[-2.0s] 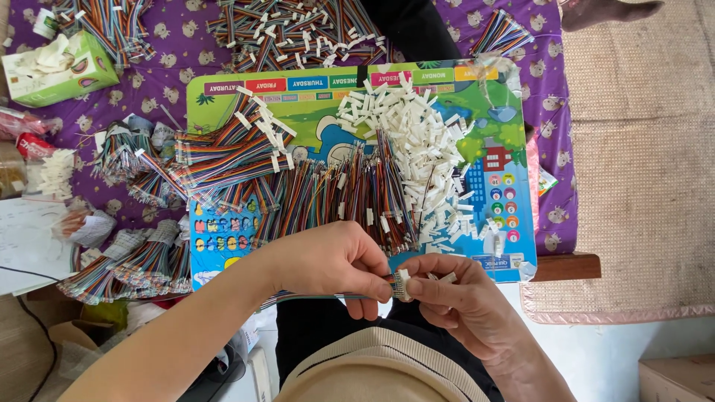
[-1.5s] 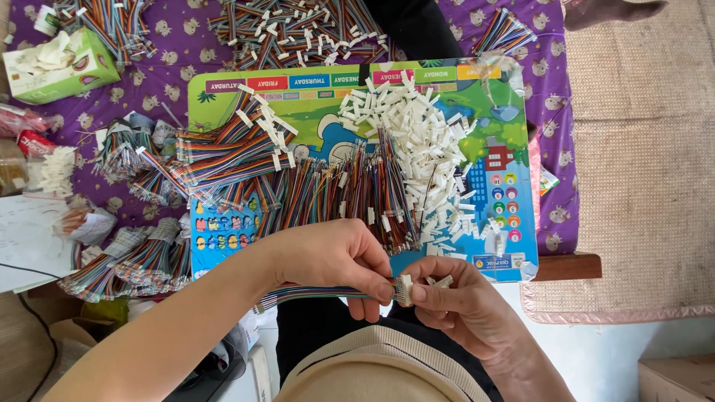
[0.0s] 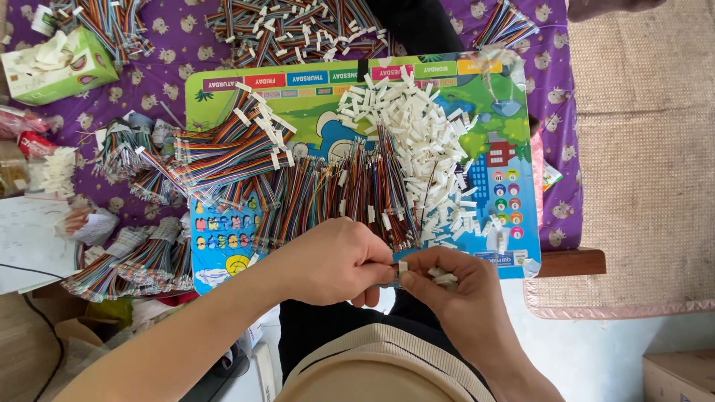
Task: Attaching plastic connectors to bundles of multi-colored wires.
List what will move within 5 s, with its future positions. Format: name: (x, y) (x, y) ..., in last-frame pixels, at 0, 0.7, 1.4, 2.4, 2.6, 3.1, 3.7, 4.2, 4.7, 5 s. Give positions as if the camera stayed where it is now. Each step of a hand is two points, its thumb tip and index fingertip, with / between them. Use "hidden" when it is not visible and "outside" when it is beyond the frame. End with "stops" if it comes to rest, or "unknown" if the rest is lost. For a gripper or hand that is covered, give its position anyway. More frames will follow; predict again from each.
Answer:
multi-colored wire bundle: (330, 284) (333, 272) (338, 271) (334, 267) (335, 275) (335, 275) (276, 203) (236, 169) hidden hidden
white plastic connector: (403, 270) (404, 258) (416, 258) (412, 259) (410, 262) (407, 270) (330, 193) (280, 155) stops
multi-colored wire bundle: hidden hidden hidden hidden hidden hidden hidden hidden (356, 189) (372, 199)
left hand: (392, 277)/(372, 303) (393, 267)/(368, 281) (401, 293)/(411, 276) (402, 275)/(389, 273) (403, 278)/(396, 270) (384, 260)/(375, 266) (308, 191)/(311, 200) (328, 188)/(330, 191) (368, 215)/(364, 224) (377, 242)/(386, 242)
right hand: (402, 277)/(401, 276) (407, 264)/(406, 261) (419, 261)/(415, 256) (414, 262)/(409, 259) (412, 261)/(406, 259) (411, 273)/(405, 262) (431, 233)/(420, 256) (399, 203)/(401, 214) (415, 215)/(399, 228) (381, 247)/(383, 266)

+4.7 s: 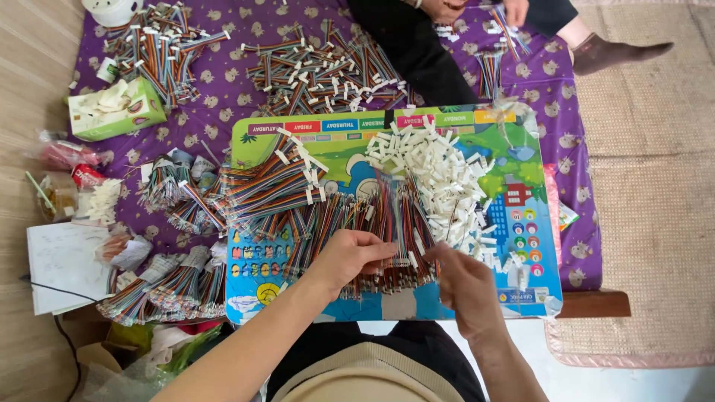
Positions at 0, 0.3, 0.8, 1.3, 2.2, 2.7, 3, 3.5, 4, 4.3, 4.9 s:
multi-colored wire bundle: (387, 223) (401, 233) (389, 266) (395, 250) (385, 317) (378, 320) (377, 327) (373, 329) (362, 325) (362, 309) (339, 312)
left hand: (398, 248)/(393, 256) (407, 273)/(415, 274) (374, 219)/(389, 218) (410, 248)/(422, 250) (445, 281)/(426, 303) (422, 282)/(425, 292) (423, 288)/(426, 293) (419, 288)/(425, 295) (411, 276)/(411, 290) (415, 270)/(420, 282) (394, 288)/(394, 300)
right hand: (440, 249)/(425, 261) (409, 278)/(411, 296) (406, 316)/(410, 339) (402, 314)/(412, 340) (445, 258)/(423, 254) (429, 257)/(414, 260) (431, 256)/(420, 277) (429, 254)/(427, 278) (433, 242)/(437, 307) (424, 246)/(409, 248) (420, 273)/(406, 264)

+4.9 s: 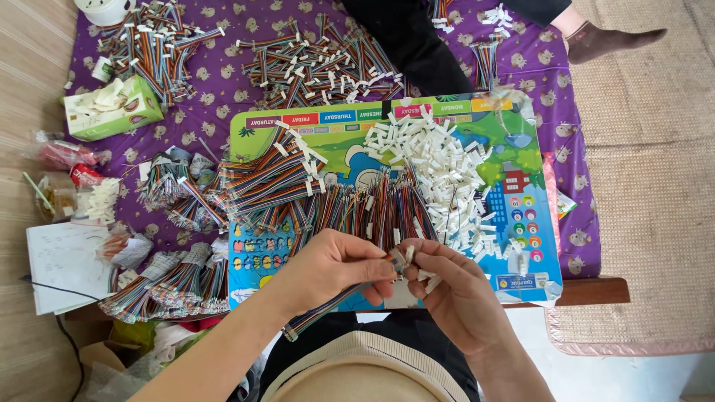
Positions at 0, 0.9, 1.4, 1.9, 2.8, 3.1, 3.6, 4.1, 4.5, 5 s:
multi-colored wire bundle: (341, 296) (337, 306) (332, 309) (334, 302) (337, 292) (338, 297) (337, 297) (338, 289) (329, 283) (329, 283)
white plastic connector: (409, 256) (411, 294) (410, 297) (406, 292) (407, 290) (403, 280) (400, 288) (405, 280) (402, 275) (397, 273)
handful of white connectors: (429, 280) hidden hidden (441, 291) (442, 289) (436, 288) (436, 295) (438, 290) (432, 286) (427, 283)
left hand: (394, 270)/(395, 283) (397, 305)/(388, 319) (396, 311)/(380, 319) (391, 307)/(379, 312) (393, 300)/(380, 313) (397, 288)/(386, 303) (391, 295)/(374, 313) (391, 289)/(372, 304) (386, 282)/(360, 296) (387, 281)/(382, 296)
right hand: (420, 257)/(406, 249) (417, 297)/(406, 284) (419, 299)/(411, 284) (409, 298)/(409, 290) (410, 293)/(408, 290) (404, 288)/(403, 286) (396, 295)/(401, 295) (406, 288)/(404, 281) (402, 283)/(403, 278) (400, 279)/(399, 276)

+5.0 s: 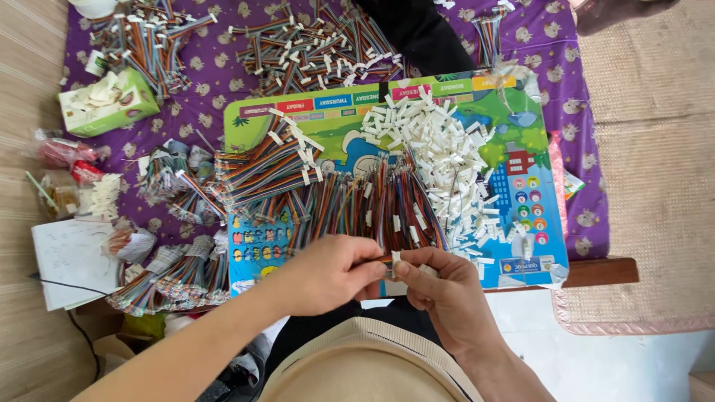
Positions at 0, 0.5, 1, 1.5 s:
multi-colored wire bundle: (324, 274) (283, 213) (280, 196) (280, 196)
white plastic connector: (395, 261) (340, 198) (326, 164) (326, 164)
left hand: (386, 269)/(381, 285) (328, 205)/(328, 221) (384, 232)/(390, 235) (429, 247)/(437, 243)
right hand: (400, 267)/(399, 264) (428, 246)/(418, 257) (448, 242)/(454, 252) (424, 252)/(427, 272)

